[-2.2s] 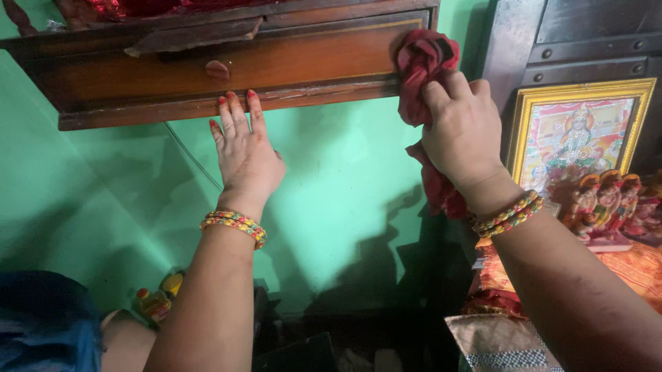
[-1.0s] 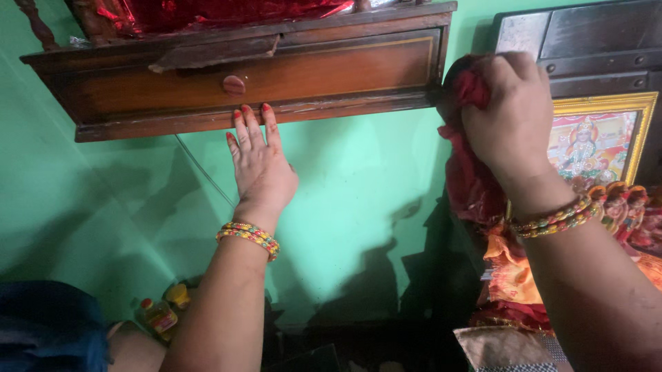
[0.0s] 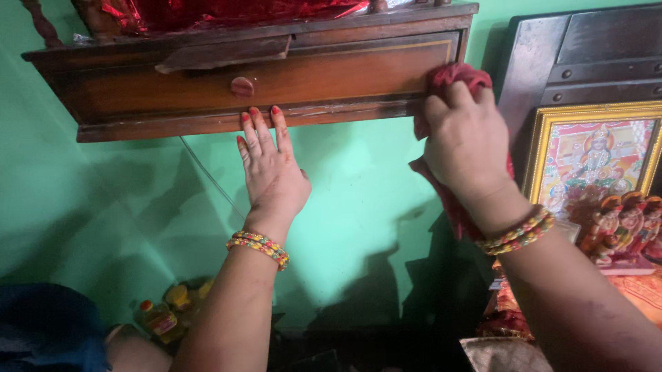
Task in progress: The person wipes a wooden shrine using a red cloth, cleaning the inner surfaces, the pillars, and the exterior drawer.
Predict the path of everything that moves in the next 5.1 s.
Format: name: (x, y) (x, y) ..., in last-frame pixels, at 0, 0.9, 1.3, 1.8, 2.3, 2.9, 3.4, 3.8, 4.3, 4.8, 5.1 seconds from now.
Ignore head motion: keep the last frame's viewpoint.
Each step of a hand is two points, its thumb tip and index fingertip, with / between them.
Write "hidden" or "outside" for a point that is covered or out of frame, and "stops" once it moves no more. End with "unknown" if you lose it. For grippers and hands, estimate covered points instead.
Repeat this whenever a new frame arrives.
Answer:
red cloth: (447, 88) (379, 99) (331, 110) (285, 114) (239, 126) (184, 128) (116, 133) (104, 188) (257, 213) (337, 233) (336, 226)
left hand: (290, 167)/(271, 108) (286, 170)/(271, 110) (278, 171)/(270, 112) (254, 170)/(237, 117) (204, 171)/(172, 121) (173, 179)/(133, 135) (121, 188)/(73, 149) (118, 195)/(69, 158) (221, 188)/(221, 168) (281, 173)/(290, 178) (284, 161)/(293, 166)
right hand: (425, 132)/(429, 124) (395, 130)/(393, 100) (351, 138)/(343, 114) (310, 137)/(297, 114) (258, 149)/(248, 125) (214, 176)/(185, 133) (148, 171)/(119, 143) (111, 183)/(82, 171) (249, 166)/(238, 158) (338, 169)/(315, 180) (391, 184)/(383, 183)

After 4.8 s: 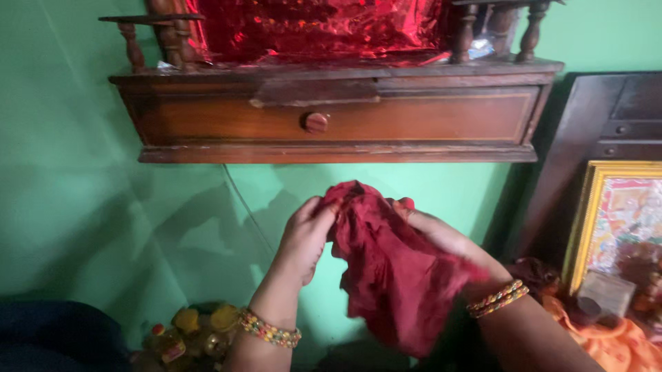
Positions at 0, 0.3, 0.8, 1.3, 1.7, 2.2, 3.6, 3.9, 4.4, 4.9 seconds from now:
red cloth: (393, 269) (385, 260) (408, 279) (439, 285) (457, 299) (462, 291) (468, 281) (477, 293) (472, 270) (483, 262)
left hand: (336, 204)/(343, 209) (343, 193)/(350, 198) (419, 182)/(419, 189) (390, 231)/(393, 238) (424, 239)/(418, 237) (436, 218)/(435, 226) (429, 179)/(473, 191) (424, 180)/(467, 191) (403, 170)/(439, 177) (406, 166)/(430, 174)
right hand: (398, 204)/(373, 213) (439, 221)/(427, 218) (434, 258)/(411, 240) (466, 215)/(460, 213) (472, 222)/(465, 219) (495, 229)/(489, 223) (518, 267)/(499, 251) (531, 251)/(519, 248) (542, 218)/(529, 217) (549, 195)/(536, 197)

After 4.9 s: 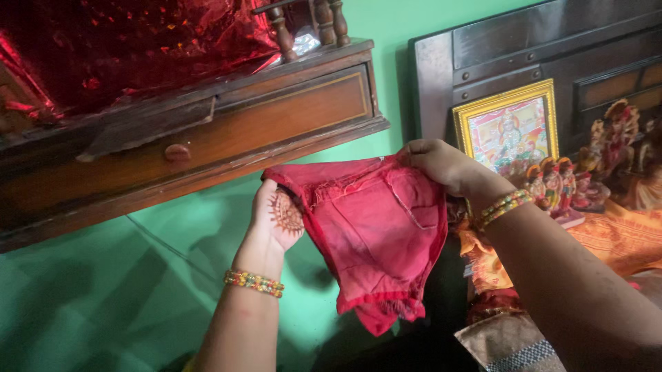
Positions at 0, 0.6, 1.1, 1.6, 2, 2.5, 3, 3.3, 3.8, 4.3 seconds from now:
red cloth: (370, 232) (378, 243) (386, 222) (385, 228) (397, 227) (360, 248) (345, 245) (362, 254) (354, 234) (364, 253)
left hand: (280, 171)/(304, 171) (332, 204)/(330, 193) (340, 214)/(338, 192) (334, 196)/(328, 188) (351, 218)/(348, 185) (344, 191)/(355, 193) (291, 172)/(335, 177) (276, 174)/(323, 177) (273, 176)/(322, 180) (257, 179)/(304, 175)
right hand: (403, 159)/(396, 163) (419, 153)/(414, 160) (429, 142)/(421, 144) (429, 134)/(423, 142) (440, 128)/(432, 129) (423, 185)/(407, 187) (384, 241)/(360, 219) (389, 221)/(390, 222) (421, 223)/(414, 223) (449, 212)/(438, 212)

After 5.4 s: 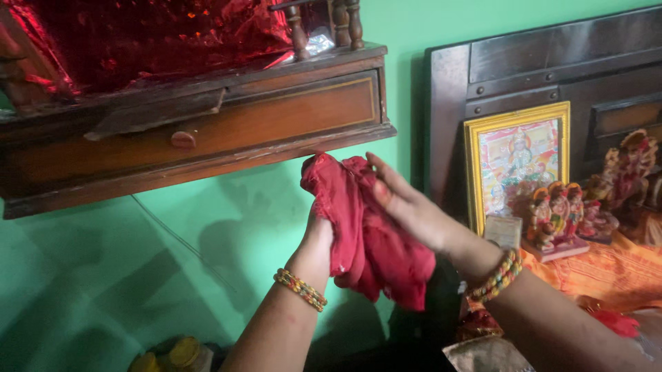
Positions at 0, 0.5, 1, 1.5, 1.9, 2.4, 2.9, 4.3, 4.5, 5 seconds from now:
red cloth: (367, 227) (367, 245) (311, 149) (268, 161) (226, 187) (160, 166) (108, 188) (174, 190) (94, 237) (207, 174)
left hand: (339, 177)/(364, 184) (334, 197)/(342, 182) (164, 147)/(164, 128) (35, 165)/(35, 148) (11, 146)/outside (6, 128)/outside outside/(6, 157) outside (55, 132)/(64, 104) (128, 142)/(125, 131)
right hand: (374, 190)/(371, 159) (367, 208)/(355, 169) (328, 134)/(308, 95) (221, 175)/(192, 153) (183, 205)/(154, 184) (102, 172)/(54, 140) (32, 202)/(12, 190) (110, 189)/(91, 162) (82, 212)/(53, 185) (161, 107)/(133, 101)

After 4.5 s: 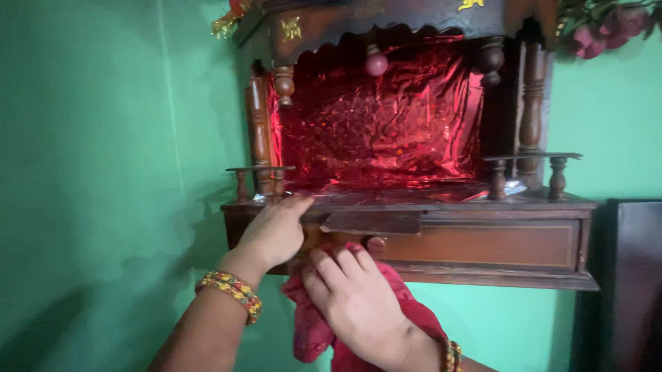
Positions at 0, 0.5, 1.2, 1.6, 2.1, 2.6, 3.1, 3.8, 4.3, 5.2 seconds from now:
red cloth: (326, 320) (410, 283) (504, 282) (489, 296) (552, 279) (501, 283) (581, 284) (521, 340) (404, 326) (308, 304)
left hand: (298, 220)/(307, 201) (340, 237)/(335, 227) (358, 238)/(336, 216) (360, 244)/(343, 230) (366, 258)/(345, 233) (366, 262)/(344, 234) (368, 260)/(349, 233) (358, 254)/(348, 236) (341, 244)/(339, 225) (265, 240)/(269, 227)
right hand: (323, 295)/(310, 267) (392, 219)/(368, 210) (495, 223)/(482, 194) (465, 264)/(445, 232) (557, 246)/(556, 211) (498, 244)/(484, 213) (593, 248)/(601, 209) (456, 308)/(448, 281) (356, 306)/(346, 284) (255, 291)/(249, 276)

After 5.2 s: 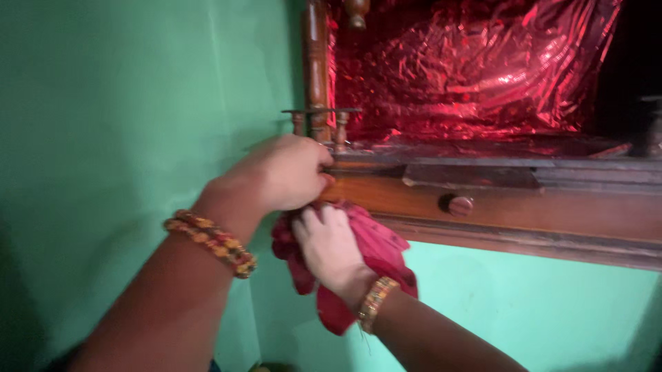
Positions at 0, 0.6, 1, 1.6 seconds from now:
red cloth: (362, 258) (338, 336) (538, 322) outside
left hand: (325, 183)/(329, 170) (376, 184)/(376, 168) (428, 161)/(413, 163) (637, 204)/(604, 194)
right hand: (307, 239)/(300, 224) (332, 285)/(307, 271) (511, 270)/(494, 248) outside

